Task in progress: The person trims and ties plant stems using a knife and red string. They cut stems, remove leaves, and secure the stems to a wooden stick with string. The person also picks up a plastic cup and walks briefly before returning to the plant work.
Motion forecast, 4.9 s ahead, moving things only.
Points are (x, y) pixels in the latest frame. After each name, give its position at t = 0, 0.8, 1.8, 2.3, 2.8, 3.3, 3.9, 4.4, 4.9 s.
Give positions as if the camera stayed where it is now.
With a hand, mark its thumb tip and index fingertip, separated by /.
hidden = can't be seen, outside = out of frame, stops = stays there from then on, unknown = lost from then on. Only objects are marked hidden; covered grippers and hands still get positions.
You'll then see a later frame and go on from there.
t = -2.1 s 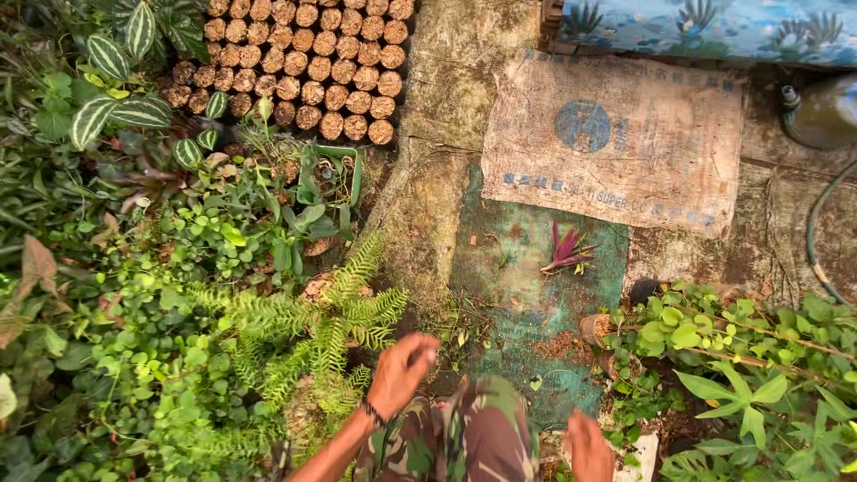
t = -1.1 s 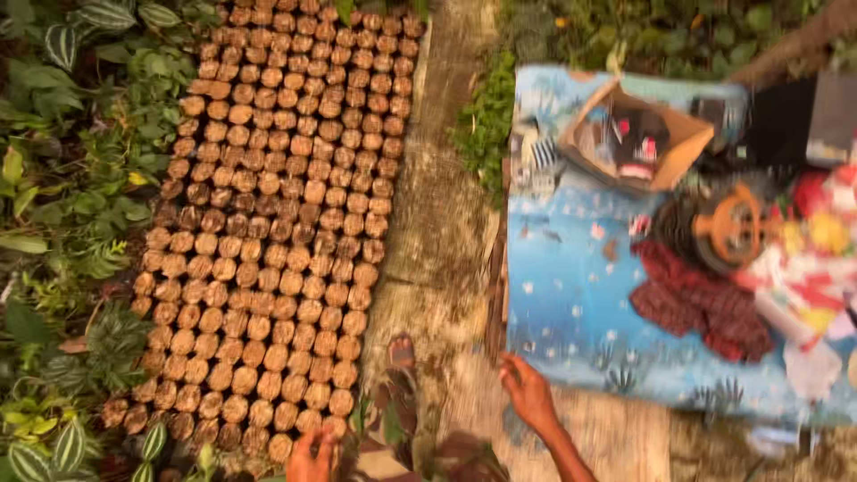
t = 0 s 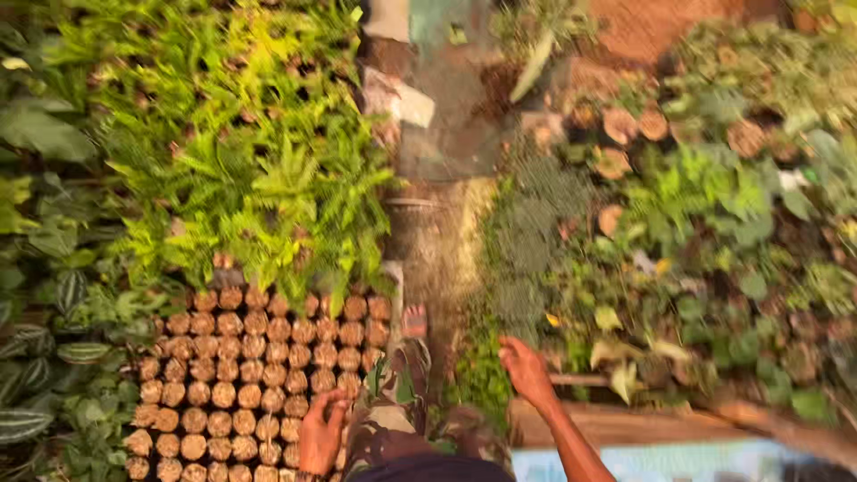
grey brick: hidden hidden outside outside outside outside outside outside (418, 29)
left hand: (342, 398)/(341, 391) (376, 79)/(373, 88) outside outside outside outside outside outside (401, 13)/(423, 54)
right hand: (497, 348)/(498, 333) (550, 64)/(548, 68) outside outside outside outside outside outside outside/(384, 50)

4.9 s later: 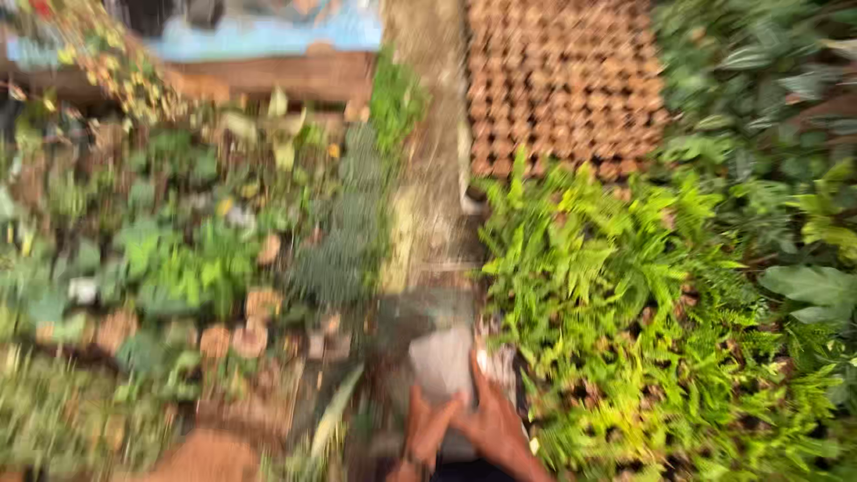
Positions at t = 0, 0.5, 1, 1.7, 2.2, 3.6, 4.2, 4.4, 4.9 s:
grey brick: (443, 367) (431, 109) outside outside outside outside outside outside outside
left hand: (461, 388)/(436, 365) (433, 107)/(423, 124) outside outside outside outside outside outside outside
right hand: (444, 408)/(476, 347) (447, 106)/(451, 115) outside outside outside outside outside outside outside

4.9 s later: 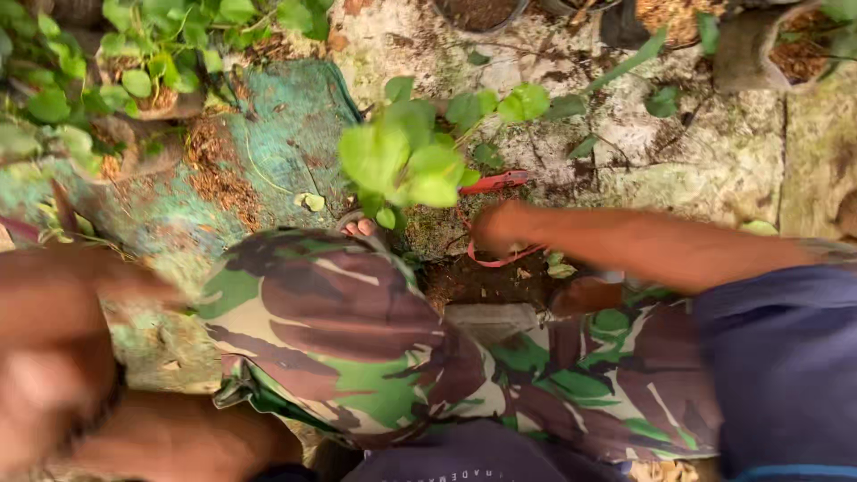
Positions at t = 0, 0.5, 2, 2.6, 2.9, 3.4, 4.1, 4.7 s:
red utility knife: (493, 182) (467, 184) (518, 177) (505, 126) (501, 106) (499, 168) stops
thin piece of red string: hidden hidden hidden (475, 121) (463, 121) (464, 118) (463, 109) (490, 108)
left hand: (123, 343)/(153, 305) (399, 145)/(398, 134) (354, 119)/(341, 104) (324, 126)/(294, 111) (326, 126)/(304, 117) (341, 122)/(327, 118) (290, 129)/(292, 120) (407, 185)/(408, 175)
right hand: (491, 250)/(487, 238) (482, 189)/(469, 153) (519, 184)/(517, 163) (478, 142)/(480, 137) (473, 127)/(481, 112) (494, 160)/(501, 138) (474, 117)/(479, 119) (511, 94)/(504, 98)

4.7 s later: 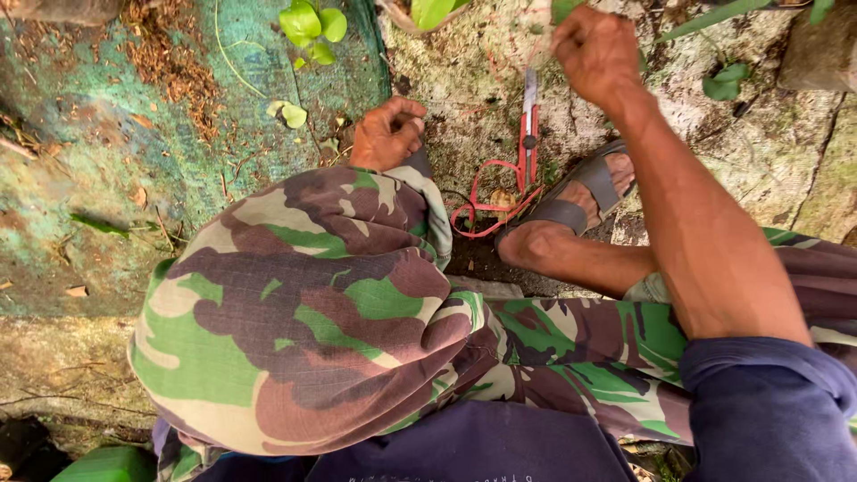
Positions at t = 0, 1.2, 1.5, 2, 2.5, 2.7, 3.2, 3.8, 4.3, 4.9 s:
thin piece of red string: (536, 51) outside outside hidden hidden hidden hidden hidden hidden outside
left hand: (417, 124)/(420, 114) outside outside outside outside outside outside outside outside outside
right hand: (564, 38)/(555, 41) outside outside outside outside outside outside outside outside outside

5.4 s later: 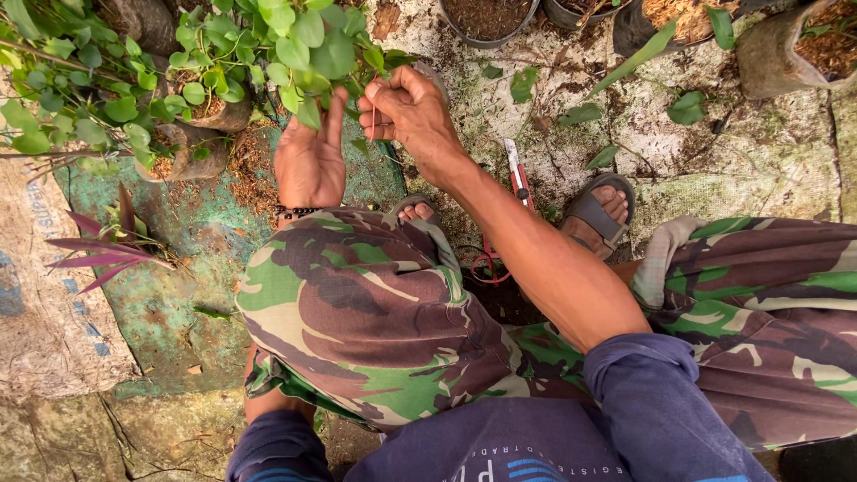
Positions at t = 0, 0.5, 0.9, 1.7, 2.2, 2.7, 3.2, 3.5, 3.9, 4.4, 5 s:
thin piece of red string: (372, 120) (368, 126) (355, 124) (347, 114) (355, 109) (393, 97) (410, 79) (417, 66) (421, 54) hidden hidden
left hand: (306, 110)/(312, 85) (295, 114)/(304, 111) (301, 121)/(314, 111) (326, 119)/(322, 107) (361, 121)/(332, 86) (411, 155)/(409, 145) (399, 81)/(417, 48) (401, 64)/(405, 51) (402, 67)/(402, 54) (398, 60)/(403, 45) (403, 37)/(393, 24)
right hand: (373, 87)/(376, 95) (365, 99)/(367, 103) (364, 95)/(363, 101) (359, 88)/(356, 91) (359, 93)/(359, 96) (395, 75)/(385, 65) (413, 72)/(413, 77) (418, 62)/(422, 59) (425, 57)/(433, 76) (418, 52)/(422, 67) (400, 26)/(406, 25)

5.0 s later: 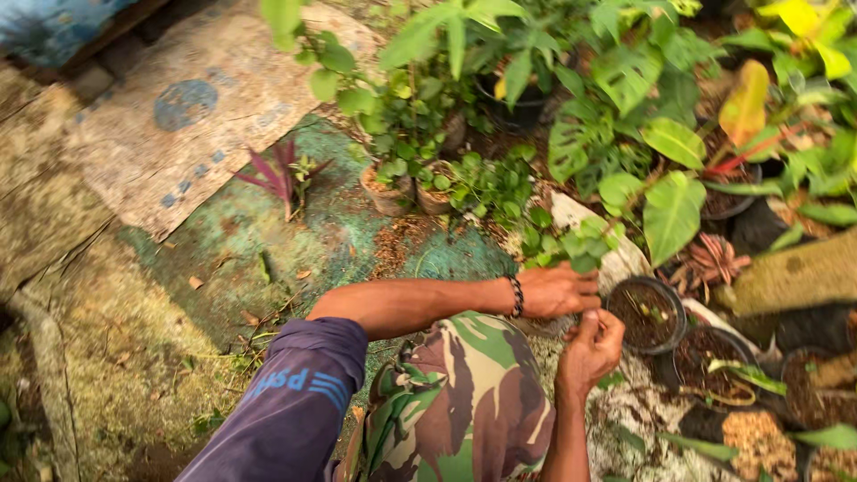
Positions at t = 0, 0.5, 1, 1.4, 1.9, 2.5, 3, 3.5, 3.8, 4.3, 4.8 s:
red utility knife: (594, 458) (594, 458) (594, 458) (594, 458) (594, 458) (594, 458) (594, 458) (594, 458) (594, 458) (594, 458) (554, 457)
thin piece of red string: hidden hidden hidden hidden hidden hidden hidden hidden (574, 315) (557, 327) (552, 332)
left hand: (583, 315)/(584, 304) (573, 304)/(567, 292) (568, 296)/(553, 287) (572, 294)/(559, 290) (568, 299)/(571, 290) (574, 296)/(577, 286) (574, 300)/(571, 293) (568, 299)/(562, 301) (573, 311)/(572, 308) (543, 334)/(548, 335) (546, 334)/(550, 335)
right hand: (591, 313)/(591, 313) (588, 301)/(579, 317) (573, 290)/(564, 293) (573, 294)/(562, 278) (575, 289)/(563, 280) (571, 309)/(571, 302) (567, 315)/(567, 305) (565, 312)/(554, 314) (570, 322)/(557, 321) (555, 343)/(551, 345) (552, 450)/(570, 466)

